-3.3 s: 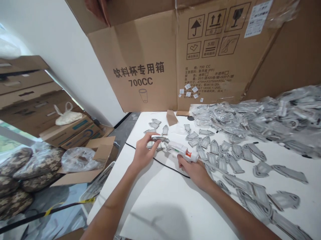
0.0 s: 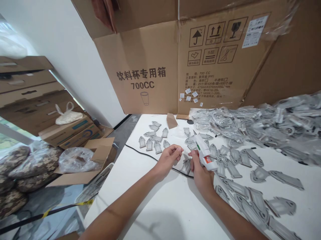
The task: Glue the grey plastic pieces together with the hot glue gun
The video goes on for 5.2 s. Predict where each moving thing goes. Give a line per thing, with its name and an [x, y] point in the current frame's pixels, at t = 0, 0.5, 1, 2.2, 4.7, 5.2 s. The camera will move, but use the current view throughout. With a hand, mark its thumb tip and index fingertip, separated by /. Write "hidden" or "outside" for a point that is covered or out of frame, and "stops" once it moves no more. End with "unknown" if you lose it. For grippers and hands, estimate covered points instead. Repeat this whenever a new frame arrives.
white hot glue gun: hidden [204, 152] [203, 152] [201, 152] hidden [188, 154]
grey plastic piece: hidden [186, 166] [186, 165] [186, 166] [186, 159] [170, 137]
left hand: [183, 147]/[182, 153] [180, 150]/[176, 154] [183, 148]/[183, 155] [182, 146]/[177, 157] [189, 163]/[184, 159] [173, 139]/[168, 136]

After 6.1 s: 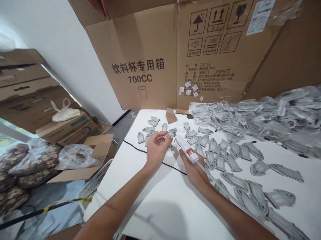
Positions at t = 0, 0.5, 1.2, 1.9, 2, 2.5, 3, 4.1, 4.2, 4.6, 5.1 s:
grey plastic piece: [170, 133] [170, 134] [170, 134] [170, 134] [170, 134] [168, 132] [160, 130] [164, 135] stops
left hand: [173, 136]/[168, 134] [172, 136]/[168, 135] [172, 136]/[168, 135] [171, 136]/[169, 134] [170, 136]/[169, 134] [167, 134]/[167, 132] [167, 133]/[162, 130] [169, 135]/[161, 137] stops

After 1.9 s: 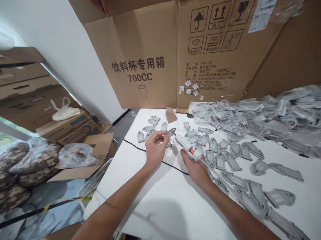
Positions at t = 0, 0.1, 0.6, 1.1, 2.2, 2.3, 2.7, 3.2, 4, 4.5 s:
white hot glue gun: [188, 147] [188, 147] [187, 148] [188, 146] [184, 149] stops
grey plastic piece: [170, 133] [170, 133] [168, 131] [160, 129] [164, 134] stops
left hand: [170, 135]/[168, 133] [170, 135]/[168, 133] [166, 133]/[167, 131] [166, 132]/[162, 129] [169, 134]/[161, 136] stops

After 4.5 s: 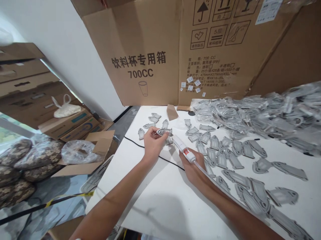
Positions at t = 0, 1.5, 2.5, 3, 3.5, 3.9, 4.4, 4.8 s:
white hot glue gun: [184, 148] [185, 147] [199, 145] [201, 146] [204, 148] [207, 150] [208, 149] [200, 146]
grey plastic piece: [165, 132] [165, 131] [168, 131] [182, 136] [179, 140] stops
grey plastic piece: hidden hidden hidden hidden hidden [189, 164] [184, 153] [166, 131]
left hand: [170, 132]/[162, 134] [170, 132]/[162, 132] [171, 136]/[164, 128] [180, 144]/[181, 143] [186, 165]/[189, 169] [191, 167]/[187, 164] [187, 155]/[185, 152] [174, 133]/[172, 132]
right hand: [181, 152]/[188, 161] [182, 150]/[186, 160] [191, 143]/[189, 154] unknown

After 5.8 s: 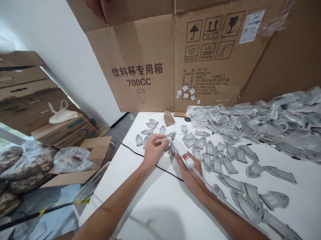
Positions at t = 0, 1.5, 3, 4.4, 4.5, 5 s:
grey plastic piece: [170, 137] [169, 137] [169, 137] [161, 139] stops
left hand: [171, 139]/[167, 139] [170, 139]/[166, 139] [167, 139]/[167, 137] [167, 139]/[161, 135] stops

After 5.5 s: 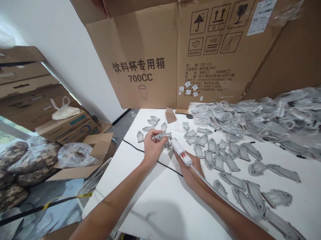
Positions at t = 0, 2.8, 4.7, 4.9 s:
white hot glue gun: [181, 151] [197, 146] hidden hidden
grey plastic piece: [163, 136] [173, 156] [170, 144] [170, 144]
left hand: [169, 136]/[162, 134] [174, 168]/[176, 151] [182, 129]/[190, 126] [189, 129]/[191, 121]
right hand: [177, 154]/[184, 164] [190, 146]/[190, 158] unknown

